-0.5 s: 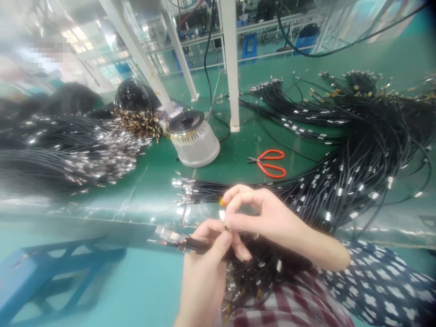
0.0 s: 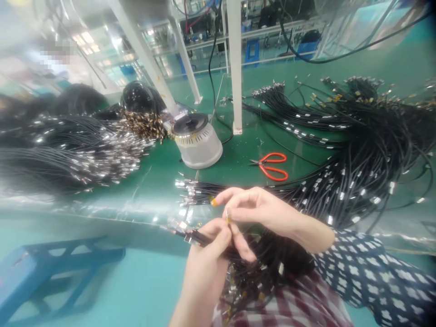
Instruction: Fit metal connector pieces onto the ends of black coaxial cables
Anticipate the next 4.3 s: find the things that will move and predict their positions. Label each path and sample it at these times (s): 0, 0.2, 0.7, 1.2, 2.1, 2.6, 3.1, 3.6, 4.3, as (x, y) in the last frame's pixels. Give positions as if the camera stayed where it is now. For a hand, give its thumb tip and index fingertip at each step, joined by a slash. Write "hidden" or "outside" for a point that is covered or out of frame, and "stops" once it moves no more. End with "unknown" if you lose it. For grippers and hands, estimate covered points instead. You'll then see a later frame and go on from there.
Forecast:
bundle of black cables: (199, 238) (199, 237) (216, 245) (217, 245) (197, 242) (192, 249) (198, 243) (201, 241) (205, 251)
black cable with metal plug: (228, 219) (227, 218) (259, 244) hidden hidden hidden hidden hidden hidden
black cable with metal plug: hidden hidden hidden hidden (210, 216) (206, 223) (243, 227) (236, 220) (246, 228)
piece of yellow tape: (214, 203) (218, 194) hidden hidden hidden hidden (285, 165) (233, 202) (247, 228)
left hand: (233, 223)/(238, 238) (234, 220)/(239, 236) (214, 218)/(218, 231) (216, 219)/(218, 225) (233, 226)/(238, 234) (223, 224)/(231, 224) (226, 221)/(233, 223) (240, 229)/(237, 237) (248, 235)/(243, 217)
right hand: (228, 215)/(228, 221) (227, 212)/(221, 213) (248, 252)/(246, 254) (226, 267)/(227, 250) (242, 210)/(239, 212) (235, 215)/(249, 215) (279, 187)/(296, 194) (241, 227)/(243, 217) (247, 239)/(256, 217)

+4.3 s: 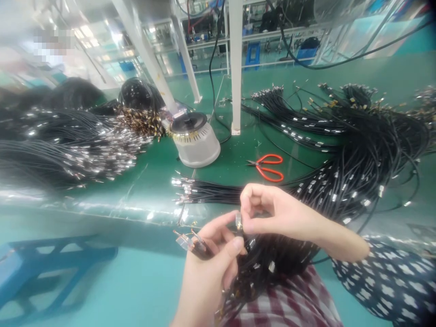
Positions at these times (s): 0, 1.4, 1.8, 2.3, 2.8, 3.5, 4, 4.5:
bundle of black cables: (199, 248) (200, 250) (200, 242) (192, 241) (193, 242) (194, 239) (192, 240) (191, 237)
black cable with metal plug: (240, 226) (241, 225) (238, 223) (226, 221) (225, 222) (224, 223) (223, 223) (219, 218)
piece of yellow tape: (240, 226) (241, 225) (238, 223) (227, 222) (228, 222) (224, 224) (223, 224) (219, 219)
left hand: (242, 233)/(237, 215) (242, 236)/(238, 216) (237, 225)/(234, 220) (225, 218)/(227, 223) (230, 225)/(223, 216) (227, 226)/(229, 235) (230, 226)/(223, 231) (225, 222)/(225, 235)
right hand: (240, 237)/(250, 216) (244, 227)/(252, 214) (243, 223)/(249, 215) (244, 215)/(245, 213) (233, 219)/(237, 229) (226, 220)/(234, 230) (223, 222)/(232, 227) (220, 207)/(221, 219)

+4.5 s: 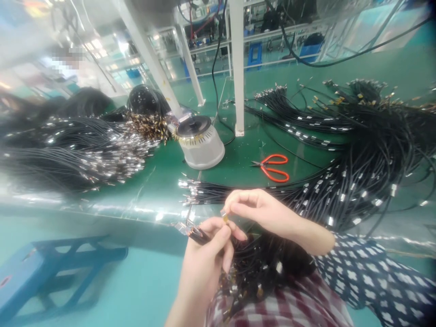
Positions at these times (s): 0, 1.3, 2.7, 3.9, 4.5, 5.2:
bundle of black cables: (199, 236) (210, 235) (196, 232) (194, 234) (200, 241) (206, 247)
black cable with metal plug: hidden hidden (220, 215) (218, 215) (233, 222) (245, 227)
piece of yellow tape: hidden hidden hidden hidden (240, 220) (245, 228)
left hand: (232, 222)/(232, 235) (245, 228)/(246, 250) (223, 222)/(228, 227) (219, 223)/(231, 227) (237, 225)/(232, 215) (245, 234)/(241, 219)
right hand: (226, 207)/(227, 219) (202, 222)/(210, 218) (207, 138)/(208, 143) (195, 136)/(197, 135) (240, 225)/(249, 227) (248, 232)/(255, 232)

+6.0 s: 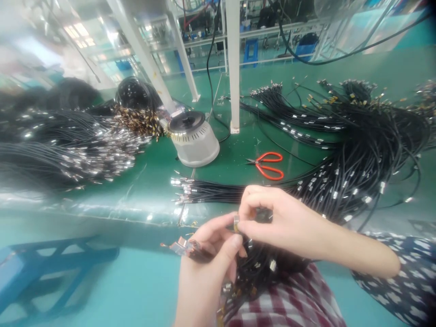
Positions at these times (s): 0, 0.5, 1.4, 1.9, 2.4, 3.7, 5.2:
bundle of black cables: (199, 253) (196, 248) (191, 242) (194, 242) (193, 239) (189, 240) (198, 250)
black cable with metal plug: (237, 227) (234, 226) (226, 224) (226, 223) (224, 224) hidden hidden
piece of yellow tape: (237, 228) (234, 227) (228, 225) (226, 223) hidden hidden hidden
piece of yellow tape: hidden hidden hidden hidden hidden (223, 201) (235, 226)
left hand: (238, 234)/(235, 219) (234, 228)/(232, 228) (232, 227)/(223, 224) (232, 228)/(229, 236) (234, 228)/(230, 232) (230, 227)/(231, 235) (238, 236)/(236, 224)
right hand: (244, 226)/(250, 234) (243, 229)/(248, 238) (232, 221)/(239, 233) (227, 222)/(235, 235) (222, 227)/(227, 227) (222, 216)/(231, 224) (241, 230)/(252, 204)

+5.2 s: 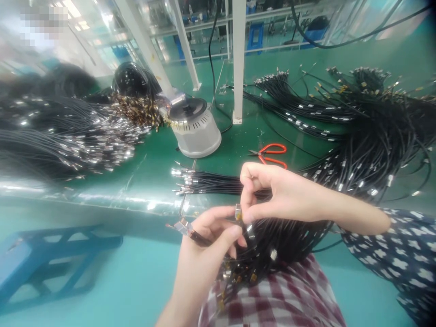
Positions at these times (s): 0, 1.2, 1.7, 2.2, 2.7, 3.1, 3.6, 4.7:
bundle of black cables: (199, 238) (198, 244) (192, 236) (187, 234) (190, 234) (189, 233) (187, 228) (187, 235)
black cable with metal plug: (238, 215) (238, 216) (233, 215) (223, 210) (225, 214) (222, 212) (219, 206) (217, 209)
piece of yellow tape: (238, 215) (237, 217) (234, 216) (225, 211) (226, 215) (223, 213) (220, 208) hidden
left hand: (240, 225)/(238, 213) (240, 228)/(236, 215) (233, 217)/(233, 222) (223, 213)/(225, 218) (233, 223)/(224, 214) (227, 218)/(225, 227) (227, 212)/(224, 223) (223, 214)/(226, 219)
right hand: (243, 219)/(256, 193) (245, 216)/(254, 199) (241, 217)/(254, 198) (229, 210)/(230, 214) (231, 210)/(236, 221) (228, 207)/(232, 218) (226, 208)/(228, 208) (216, 211)/(220, 210)

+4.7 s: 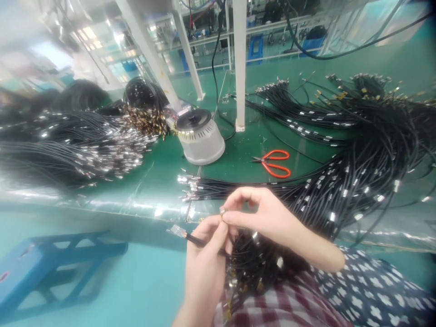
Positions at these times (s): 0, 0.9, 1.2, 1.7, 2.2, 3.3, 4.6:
bundle of black cables: (196, 241) (198, 237) (198, 227) (192, 245) (214, 233) (227, 233) (224, 221)
black cable with metal plug: (223, 215) (224, 220) (221, 213) (233, 195) hidden hidden hidden
left hand: (229, 220)/(232, 225) (234, 224)/(234, 236) (227, 217)/(230, 232) (221, 221)/(225, 230) (246, 224)/(246, 246) (257, 241)/(229, 208) (224, 218)/(235, 217)
right hand: (223, 217)/(226, 216) (224, 224)/(229, 223) (224, 202)/(222, 208) (229, 183)/(227, 187) (212, 205)/(210, 210) (237, 247)/(224, 253) (228, 231)/(225, 213)

